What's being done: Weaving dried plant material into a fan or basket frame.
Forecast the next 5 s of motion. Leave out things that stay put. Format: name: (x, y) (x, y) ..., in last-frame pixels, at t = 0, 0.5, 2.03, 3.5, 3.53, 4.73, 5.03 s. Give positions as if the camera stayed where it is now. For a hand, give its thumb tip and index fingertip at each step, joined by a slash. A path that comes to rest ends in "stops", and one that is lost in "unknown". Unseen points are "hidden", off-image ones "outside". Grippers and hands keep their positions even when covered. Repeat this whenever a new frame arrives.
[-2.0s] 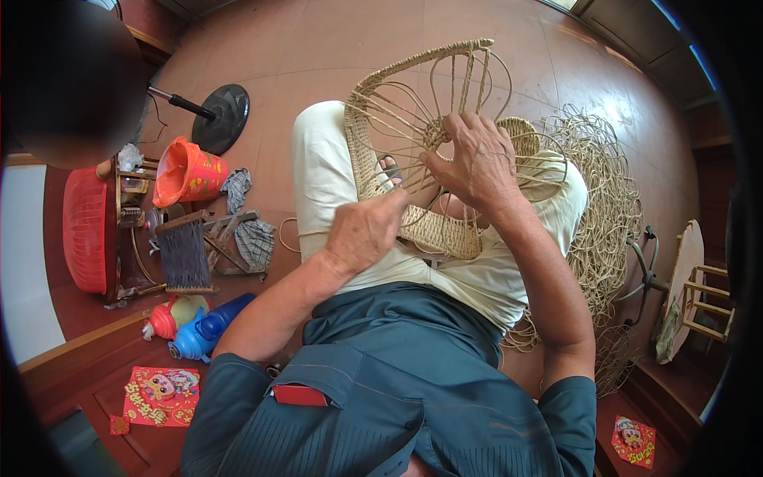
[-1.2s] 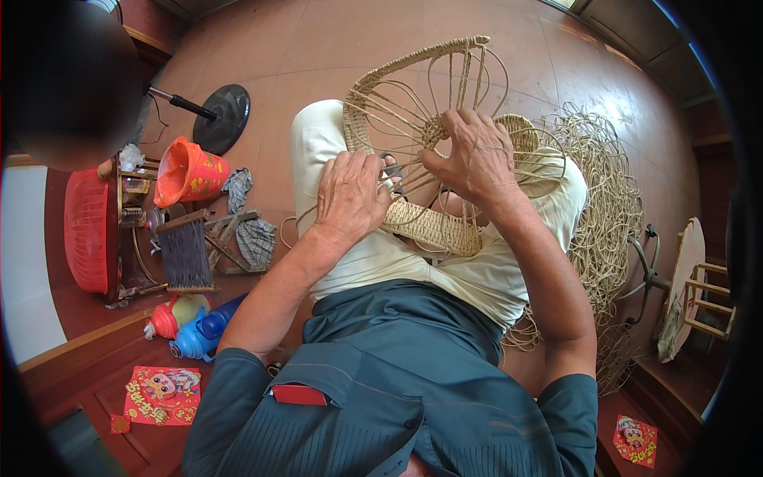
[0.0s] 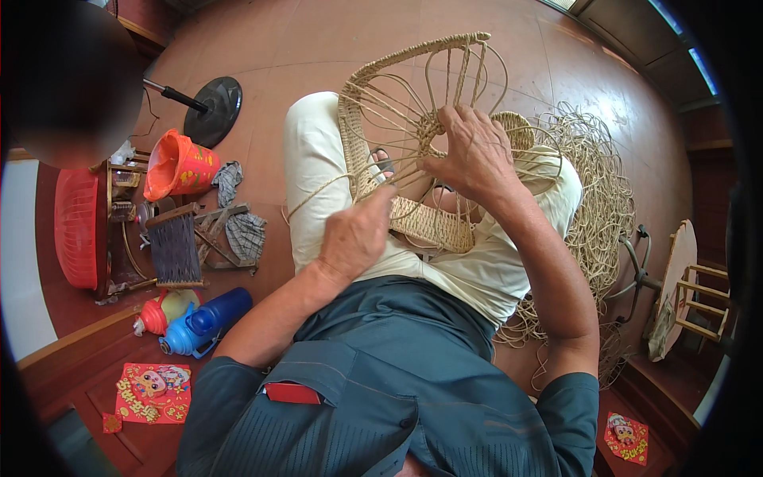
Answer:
woven basket frame: (435, 140) (436, 141) (437, 144) (550, 72) (554, 75) (448, 104) (437, 144)
strand of straw cord: (331, 182) (332, 181) (464, 211) (351, 128) (348, 133) (319, 153) (322, 158)
left hand: (385, 206)/(393, 195) (379, 205)/(382, 200) (476, 240)/(469, 239) (233, 183)/(234, 182) (228, 189)/(229, 189) (335, 30)/(340, 41) (365, 44)/(361, 61)
right hand: (429, 158)/(443, 122) (427, 158)/(444, 124) (453, 141)/(419, 113) (572, 67)/(583, 55) (576, 69)/(587, 58) (461, 138)/(492, 120) (439, 197)/(472, 174)

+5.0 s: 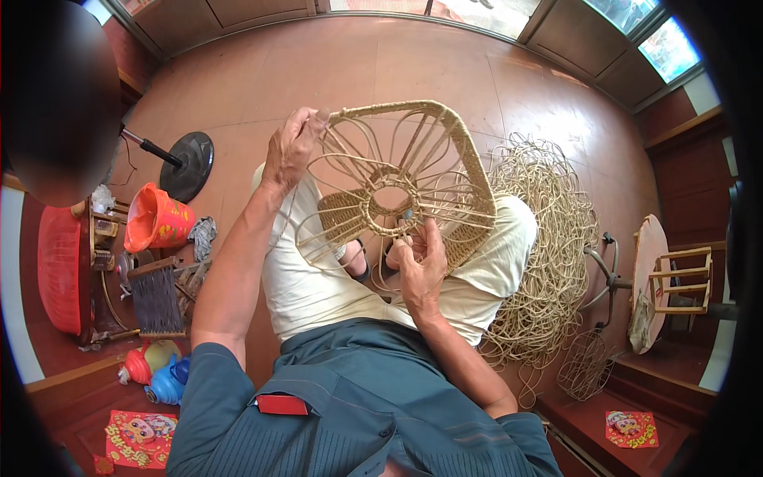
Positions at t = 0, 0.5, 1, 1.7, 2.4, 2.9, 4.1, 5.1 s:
strand of straw cord: (290, 215) (344, 157) (338, 181) (322, 146) (361, 146) (349, 122) (298, 127) (341, 153)
left hand: (322, 108)/(320, 123) (323, 161)/(307, 134) (309, 189)/(306, 188) (296, 131)/(297, 136) (357, 135)/(349, 133) (361, 138)/(354, 138) (281, 135)/(276, 132) (322, 168)/(327, 158)
right hand: (397, 242)/(426, 216) (426, 205)/(431, 182) (403, 181)/(404, 160) (399, 191)/(383, 164) (397, 193)/(380, 163) (395, 188)/(379, 164) (363, 177)/(376, 154) (363, 180)/(376, 157)

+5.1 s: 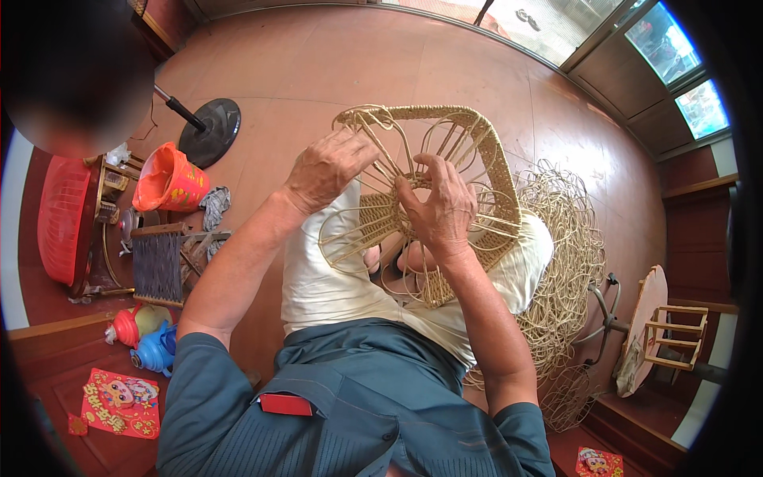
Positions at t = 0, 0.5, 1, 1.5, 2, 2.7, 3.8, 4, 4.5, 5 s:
strand of straw cord: (384, 149) (334, 115) (266, 227) (271, 225) (274, 225) (287, 247) (367, 243) (395, 250) (360, 237) (358, 226)
left hand: (361, 161)/(368, 152) (371, 235)/(381, 222) (342, 209)/(350, 198) (349, 219)/(355, 204) (394, 265)/(389, 259) (255, 298)/(253, 288) (354, 266)/(352, 259) (384, 276)/(385, 276) (343, 251)/(346, 240) (342, 250)/(347, 241)
right hand: (401, 181)/(418, 161) (402, 186)/(418, 156) (388, 197)/(417, 150) (390, 197)/(415, 153) (398, 201)/(418, 155) (391, 210)/(413, 153) (407, 201)/(419, 152) (395, 211)/(417, 153) stops

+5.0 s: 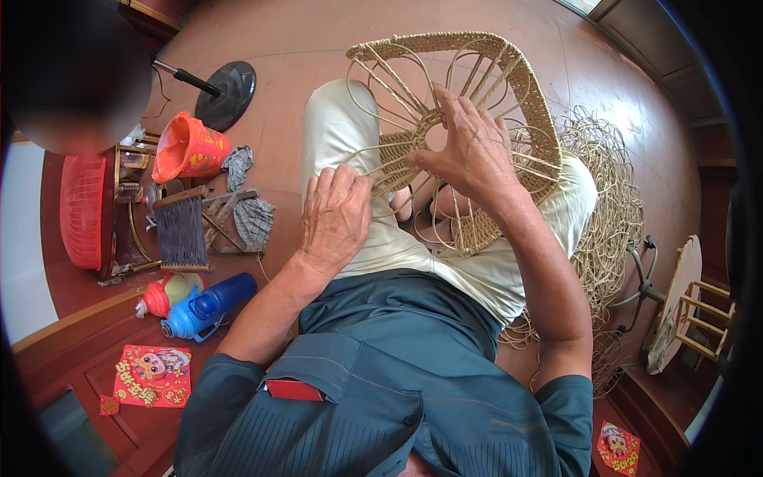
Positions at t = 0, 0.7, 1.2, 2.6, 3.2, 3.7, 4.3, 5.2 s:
woven basket frame: (438, 138) (437, 134) (437, 136) (438, 142) (436, 140) (447, 126) (487, 99) (539, 71)
strand of straw cord: (381, 168) (385, 161) (326, 197) (324, 198) (324, 200) (434, 202) (319, 151) (356, 141)
left hand: (366, 195)/(370, 185) (365, 192)/(366, 181) (423, 215)/(425, 207) (389, 217)/(394, 211) (451, 225)/(449, 224) (499, 236)/(495, 230) (455, 233)/(454, 231) (267, 202)/(259, 185)
right hand: (418, 156)/(443, 85) (417, 153)/(441, 84) (420, 154)/(442, 85) (427, 167)/(415, 88) (425, 171)/(413, 88) (441, 139)/(403, 101) (466, 77)/(458, 70) (548, 58)/(553, 55)

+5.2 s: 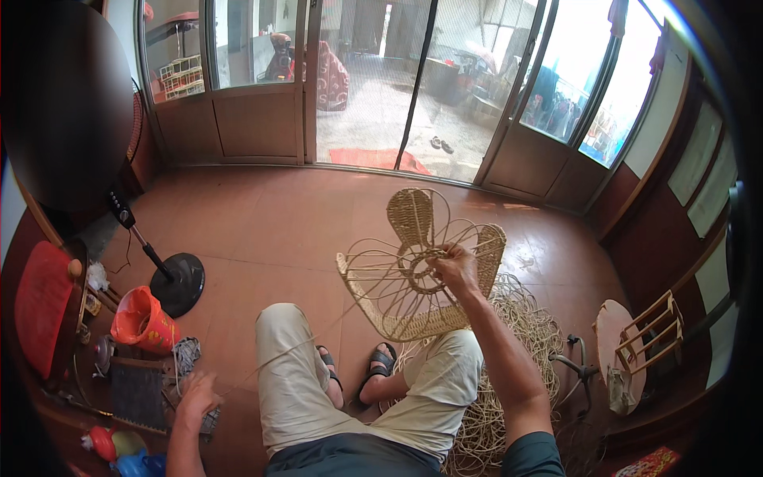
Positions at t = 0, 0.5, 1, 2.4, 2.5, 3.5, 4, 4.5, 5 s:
woven basket frame: (423, 270) (371, 325) (359, 338) (364, 330) stops
strand of straw cord: (292, 347) (301, 328) (314, 301) (324, 310) (323, 310) (337, 250) (311, 256) (301, 269) (285, 338)
left hand: (221, 391)/(213, 376) (304, 327)/(291, 296) (286, 302)/(287, 283) (292, 305)/(290, 288) (292, 306)/(290, 287) (326, 222)/(314, 221) (352, 282)/(345, 274) (347, 303)/(341, 305) (282, 297)/(281, 293)
right hand: (428, 258)/(432, 252) (384, 312)/(384, 312) (374, 337)/(377, 333) (379, 331)/(369, 308) (380, 329)/(370, 307) (382, 329)/(366, 301) (382, 328)/(367, 303) (379, 323)/(368, 305) (351, 317)/(366, 309)

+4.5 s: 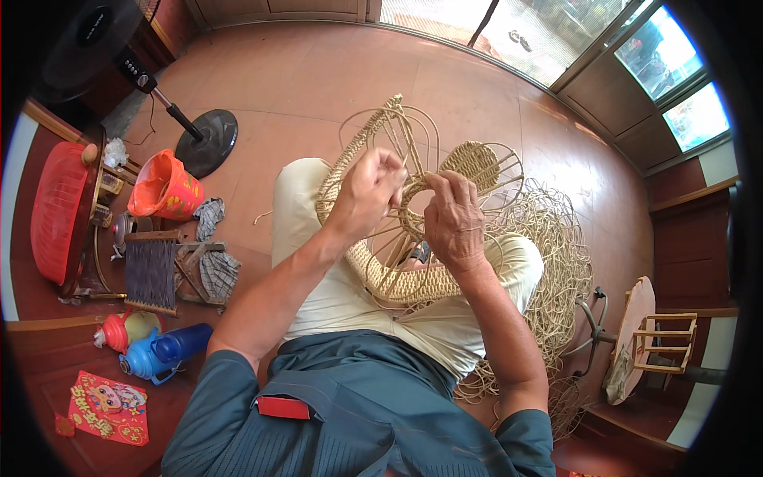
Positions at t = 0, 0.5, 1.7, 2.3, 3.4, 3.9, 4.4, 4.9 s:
strand of straw cord: (355, 117) (320, 201) (369, 114) (379, 158) (360, 217) (365, 207) (370, 204) (394, 240)
left hand: (406, 167)/(397, 168) (325, 148)/(324, 144) (365, 173)/(382, 162) (366, 192)/(374, 185) (337, 236)/(346, 227) (332, 208)/(344, 201) (345, 211)/(346, 205) (387, 270)/(398, 258)
right hand: (436, 200)/(429, 176) (406, 186)/(425, 180) (407, 183)/(423, 181) (409, 184)/(425, 183) (394, 198)/(418, 181) (398, 200)/(419, 181) (399, 198)/(419, 180) (403, 216)/(424, 174)

